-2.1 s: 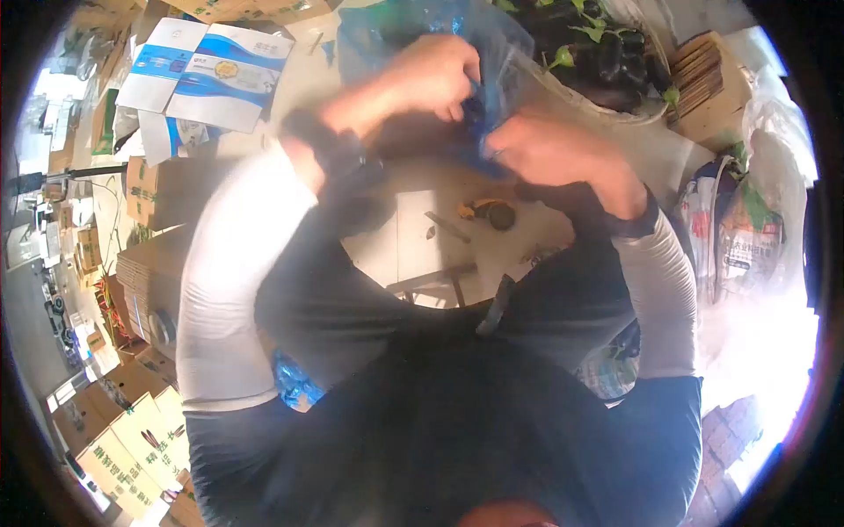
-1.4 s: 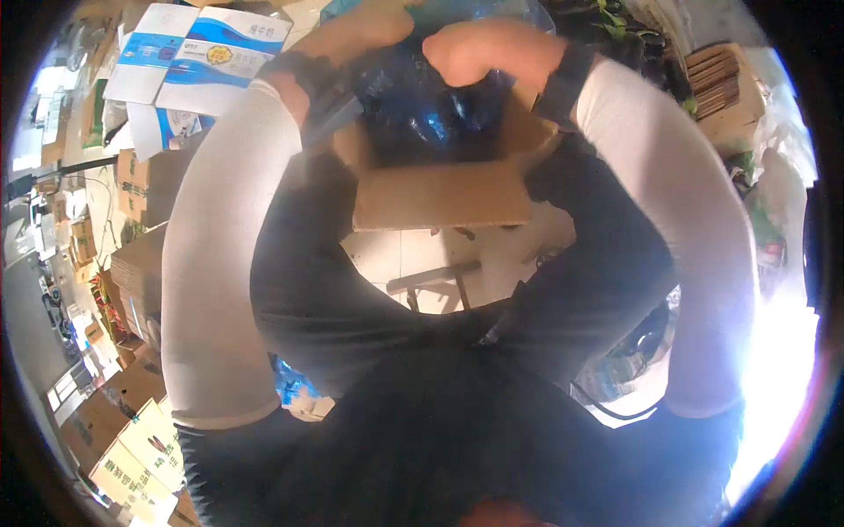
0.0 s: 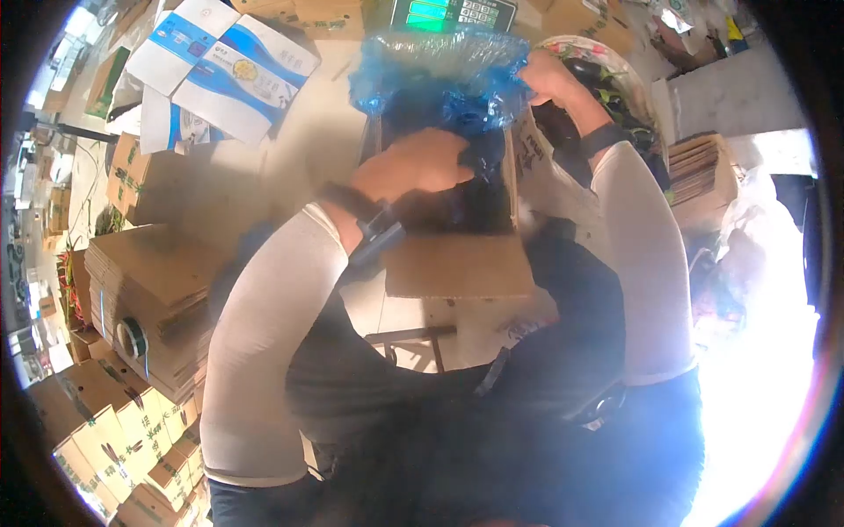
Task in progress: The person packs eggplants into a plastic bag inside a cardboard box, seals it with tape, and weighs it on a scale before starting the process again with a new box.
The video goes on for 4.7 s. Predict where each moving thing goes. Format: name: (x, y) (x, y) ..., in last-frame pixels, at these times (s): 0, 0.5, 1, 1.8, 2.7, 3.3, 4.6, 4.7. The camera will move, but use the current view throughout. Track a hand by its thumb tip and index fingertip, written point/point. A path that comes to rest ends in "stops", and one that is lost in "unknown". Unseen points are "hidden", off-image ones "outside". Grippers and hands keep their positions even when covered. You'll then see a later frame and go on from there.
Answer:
blue plastic bag of eggplants: (442, 112) (437, 133) (442, 118) (482, 153) (464, 163) (435, 164) stops
red cardboard box: (451, 211) (451, 211) (451, 211) (451, 211) (451, 211) (451, 211) (436, 158) (426, 148)
left hand: (466, 174)/(455, 153) (371, 86)/(331, 33) (377, 79)/(381, 31) (417, 165)/(414, 161) (432, 178)/(440, 151) (421, 204)/(417, 202) (415, 206)/(423, 191) (428, 163)/(434, 177)
right hand: (513, 72)/(516, 70) (433, 73)/(441, 69) (417, 170)/(423, 163) (510, 203)/(512, 205) (448, 219)/(443, 215) (486, 200)/(487, 160) (446, 244)/(433, 233) (434, 250)/(428, 239)

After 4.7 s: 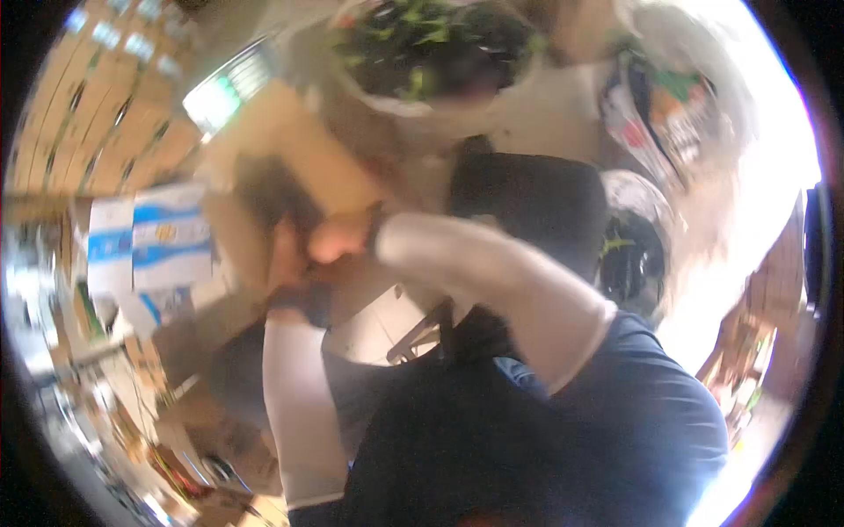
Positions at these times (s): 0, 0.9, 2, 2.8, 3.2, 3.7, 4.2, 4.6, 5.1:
red cardboard box: (290, 195) (342, 213) (347, 249) (347, 249) (347, 249) (347, 249) (347, 249) (304, 229) (312, 224)
clear bubble wrap sheet: hidden (579, 421) (603, 322) (578, 109) (483, 128) (261, 257) (245, 229) (256, 199) (306, 201)
left hand: (292, 207)/(313, 209) (323, 186)/(303, 172) (625, 305)/(619, 291) outside (344, 26)/(336, 29) (114, 208)/(146, 146) (250, 235)/(236, 210) (228, 255)/(213, 227) (240, 233)/(234, 208)
right hand: (352, 261)/(344, 257) (596, 395)/(604, 390) (636, 346)/(634, 341) (604, 324)/(606, 305) (582, 122)/(575, 108) (210, 231)/(150, 113) (179, 217)/(163, 186) (284, 191)/(264, 175) (321, 213)/(315, 214)

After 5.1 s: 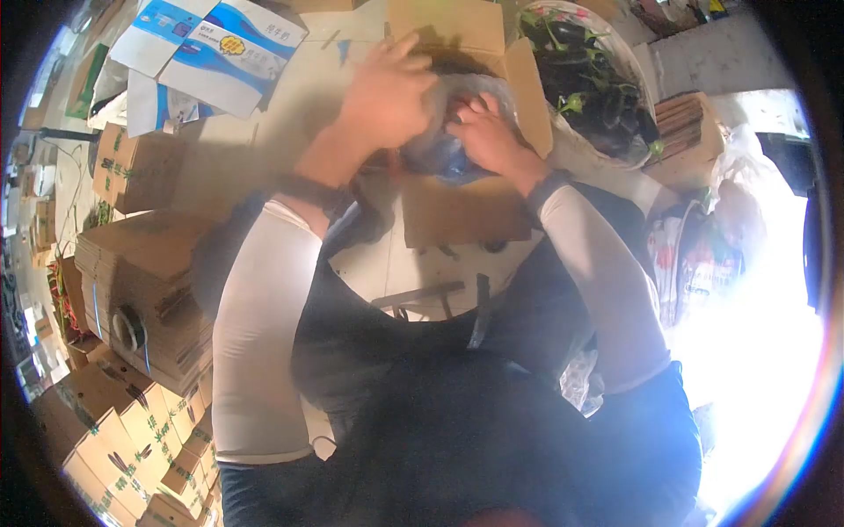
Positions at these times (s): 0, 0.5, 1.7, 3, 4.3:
red cardboard box: (459, 138) (454, 133) (455, 147) (451, 136) (473, 127)
clear bubble wrap sheet: (455, 116) (473, 110) (488, 113) hidden hidden
left hand: (416, 88)/(430, 64) (446, 110)/(429, 100) (481, 107)/(483, 72) (456, 117)/(480, 96) (483, 121)/(475, 108)
right hand: (463, 136)/(451, 132) (453, 132)/(442, 102) (507, 164)/(506, 146) (615, 114)/(618, 96) (583, 383)/(603, 382)

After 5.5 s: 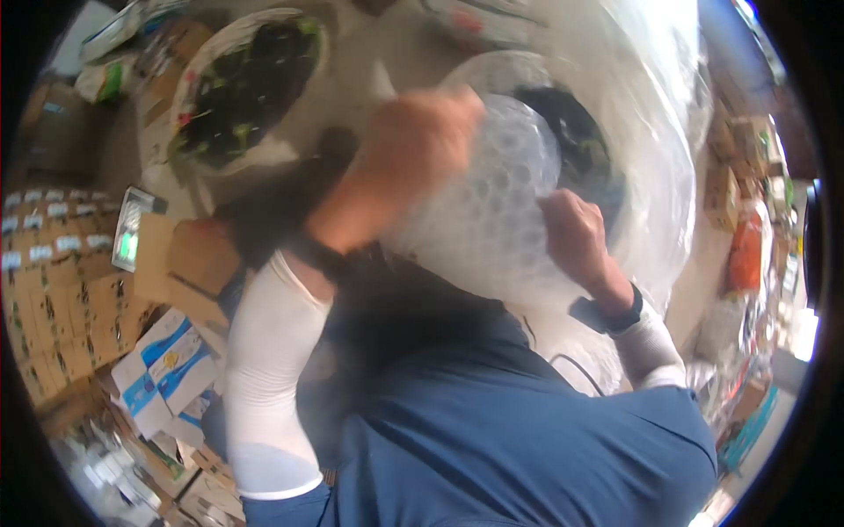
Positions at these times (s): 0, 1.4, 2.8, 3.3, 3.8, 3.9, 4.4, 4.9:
red cardboard box: (191, 263) (191, 263) (218, 290) (207, 293) (225, 273) stops
clear bubble wrap sheet: (481, 204) (138, 240) (194, 281) (199, 261) (214, 255) (217, 253) stops
left hand: (454, 112)/(441, 117) (208, 309)/(135, 274) (210, 336)/(203, 333) (204, 309)/(185, 289) (231, 291)/(225, 280) (233, 288)/(229, 276) (239, 281)/(232, 267) (239, 281)/(207, 249)
right hand: (548, 216)/(551, 218) (150, 323)/(143, 255) (196, 268)/(173, 283) (223, 269)/(210, 287) (188, 250)/(173, 235) (195, 258)/(176, 245) (199, 256)/(194, 234) (165, 254)/(171, 239)

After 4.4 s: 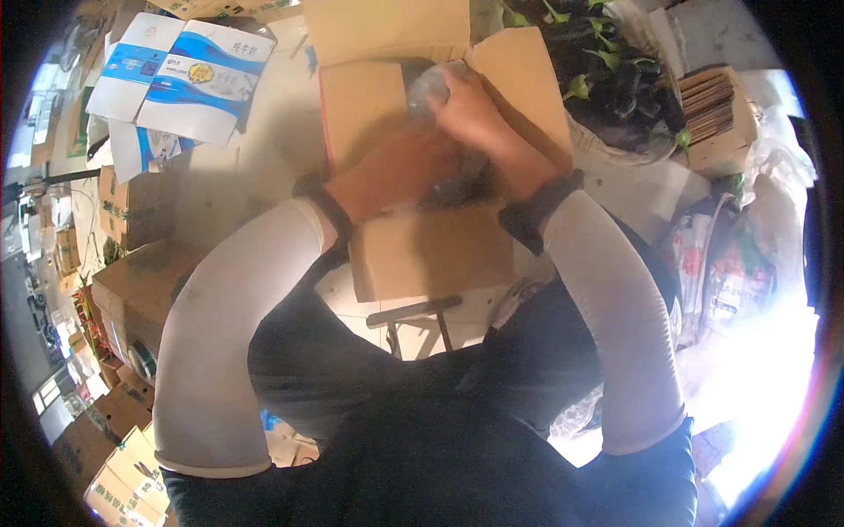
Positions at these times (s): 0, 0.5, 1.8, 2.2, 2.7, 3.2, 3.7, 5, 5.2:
red cardboard box: (422, 148) (415, 149) (387, 154) (397, 128) (406, 118) (414, 126) (409, 122) stops
left hand: (435, 181)/(447, 159) (439, 185)/(472, 124) (412, 139)/(428, 102) (362, 45)/(335, 3) outside (378, 105)/(355, 59) (374, 106)/(372, 65) (459, 69)/(430, 35) (463, 71)/(434, 35)
right hand: (432, 95)/(451, 69) (474, 73)/(479, 63) (480, 272)/(463, 227) (437, 135)/(472, 88) (443, 135)/(487, 112) (445, 125)/(490, 98) (466, 91)/(489, 79) (501, 147)/(498, 147) (495, 228)/(491, 226)

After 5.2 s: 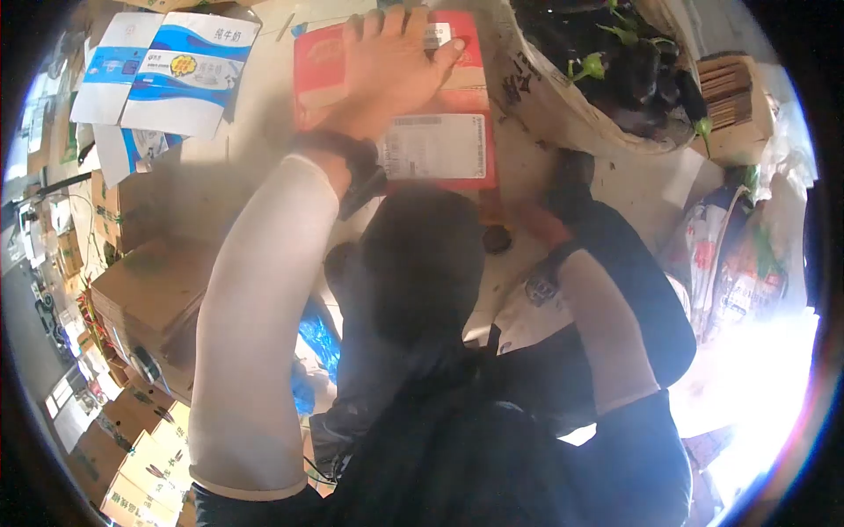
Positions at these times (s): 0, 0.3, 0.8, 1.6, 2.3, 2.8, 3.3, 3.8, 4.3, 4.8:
red cardboard box: (396, 105) (389, 105) (389, 101) (342, 116) (323, 128) (330, 129) (315, 145) (305, 150) (305, 152) (306, 130)
yellow tape dispenser: (494, 236) (517, 195) (584, 48) (416, 68) (402, 74) (408, 68) (403, 71) (410, 67) (415, 66) (404, 70)
left hand: (462, 48)/(426, 7) (457, 44)/(417, 3) (437, 37)/(412, 9) (298, 39)/(339, 44) (311, 74)/(312, 89) (315, 75)/(312, 77) (306, 73)/(313, 85) (300, 72)/(311, 86) (297, 77)/(310, 84) (292, 78)/(305, 72)
right hand: (500, 218)/(496, 214) (482, 223)/(474, 212) (583, 116)/(596, 76) (463, 91)/(473, 48) (469, 96)/(470, 48) (472, 87)/(473, 43) (471, 85)/(469, 44) (474, 84)/(473, 43) (476, 83)/(475, 44) (479, 91)/(475, 52)

